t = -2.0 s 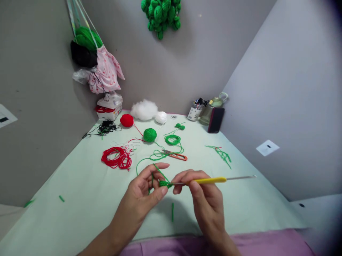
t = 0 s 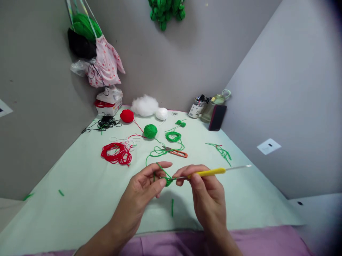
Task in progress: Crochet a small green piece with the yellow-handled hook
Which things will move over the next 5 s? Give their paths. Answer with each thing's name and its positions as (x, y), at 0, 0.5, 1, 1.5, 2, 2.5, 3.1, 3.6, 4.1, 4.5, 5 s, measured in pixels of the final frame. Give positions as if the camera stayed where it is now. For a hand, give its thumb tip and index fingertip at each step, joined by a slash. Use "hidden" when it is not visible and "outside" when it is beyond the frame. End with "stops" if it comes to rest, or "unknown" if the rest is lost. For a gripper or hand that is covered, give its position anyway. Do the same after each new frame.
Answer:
yellow-handled crochet hook: (209, 172) (214, 193) (195, 209) (203, 171) (211, 195) (208, 180) (200, 180) (209, 181) (208, 176) (199, 203) (202, 172)
right hand: (192, 173)/(183, 177) (188, 183)/(178, 179) (180, 186)/(170, 180) (188, 171)/(181, 175) (185, 188)/(175, 184) (189, 176)/(180, 178) (183, 176)/(176, 178) (188, 179)/(178, 178) (189, 175)/(180, 176) (181, 185)/(173, 179) (189, 172)/(180, 176)

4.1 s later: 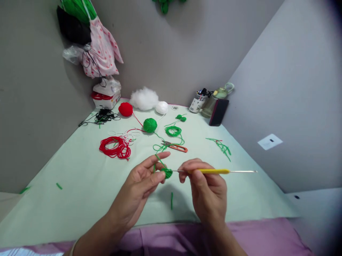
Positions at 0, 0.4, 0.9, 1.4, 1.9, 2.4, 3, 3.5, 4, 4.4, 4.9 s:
yellow-handled crochet hook: (212, 171) (202, 199) (205, 166) (210, 201) (207, 179) (205, 176) (206, 173) (204, 174) (213, 174) (219, 190) (206, 167)
left hand: (169, 168)/(168, 154) (171, 167)/(173, 159) (170, 174)/(170, 161) (170, 176)/(171, 163) (174, 173)/(171, 158) (173, 172)/(170, 156) (173, 175)/(170, 154) (174, 177)/(173, 161) (170, 175)/(170, 161) (171, 170)/(168, 155) (171, 174)/(169, 157)
right hand: (191, 170)/(181, 171) (182, 180)/(174, 174) (191, 166)/(182, 170) (182, 185)/(170, 180) (185, 175)/(177, 174) (186, 173)/(178, 174) (190, 170)/(180, 172) (187, 170)/(179, 172) (193, 173)/(182, 175) (191, 180)/(182, 176) (194, 167)/(184, 172)

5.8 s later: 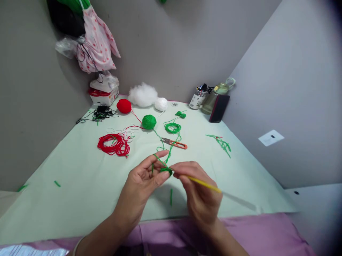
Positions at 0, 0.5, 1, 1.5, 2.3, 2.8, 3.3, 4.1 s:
yellow-handled crochet hook: (205, 185) (202, 174) (210, 177) (207, 173) (206, 170) (203, 169) (210, 171) (206, 178)
left hand: (172, 169)/(167, 152) (171, 171)/(170, 156) (167, 173)/(167, 158) (171, 170)/(170, 155) (168, 171)/(170, 154) (173, 174)/(172, 159) (167, 175)/(168, 159) (174, 171)/(172, 155)
right hand: (178, 176)/(169, 171) (183, 168)/(176, 169) (185, 174)/(174, 172) (188, 169)/(178, 170) (188, 167)/(180, 168) (186, 166)/(177, 168) (191, 170)/(181, 171) (186, 172)/(177, 172)

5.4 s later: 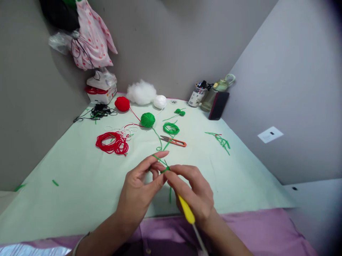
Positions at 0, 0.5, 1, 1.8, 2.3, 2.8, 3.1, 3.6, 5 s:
yellow-handled crochet hook: (186, 209) (205, 174) (202, 170) (199, 201) (186, 206) (204, 163) (207, 166) (212, 172) (208, 167)
right hand: (174, 182)/(162, 174) (181, 170)/(171, 168) (184, 166)/(176, 167) (181, 178)/(170, 172) (175, 178)/(165, 171) (186, 162)/(179, 164) (189, 165)/(178, 167) stops

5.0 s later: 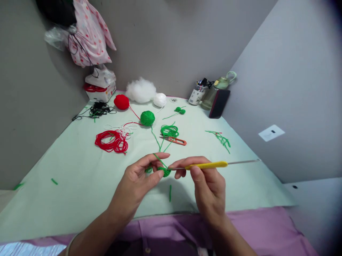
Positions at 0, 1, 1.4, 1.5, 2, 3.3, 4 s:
yellow-handled crochet hook: (209, 165) (207, 179) (209, 166) (203, 172) (210, 162) (198, 196) (209, 162)
left hand: (165, 169)/(167, 156) (173, 166)/(169, 149) (170, 166)/(169, 153) (172, 168)/(172, 155) (167, 168)/(168, 156) (170, 162)/(170, 152) (167, 168)/(168, 157)
right hand: (192, 164)/(179, 167) (178, 174)/(168, 168) (187, 166)/(180, 167) (184, 166)/(176, 167) (196, 161)/(184, 163) (179, 176)/(171, 169) (193, 162)/(181, 165)

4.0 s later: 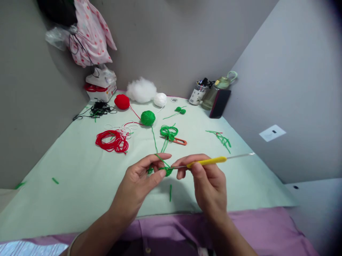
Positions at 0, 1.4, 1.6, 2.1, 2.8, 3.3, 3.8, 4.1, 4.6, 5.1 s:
yellow-handled crochet hook: (209, 161) (212, 181) (183, 207) (206, 182) (203, 159) (210, 183) (210, 170) (206, 169) (215, 168) (201, 158)
left hand: (167, 168)/(168, 157) (168, 167)/(168, 154) (170, 164)/(169, 150) (173, 165)/(169, 149) (169, 167)/(171, 156) (168, 167)/(169, 154) (172, 168)/(172, 154) (172, 166)/(171, 154) (169, 162)/(170, 151) (171, 167)/(171, 153)
right hand: (193, 162)/(181, 165) (187, 173)/(174, 170) (176, 179)/(164, 173) (177, 173)/(169, 167) (191, 158)/(182, 162) (186, 174)/(174, 172) (189, 166)/(178, 166) (186, 165)/(175, 166) (188, 165)/(180, 164) (190, 158)/(182, 161)

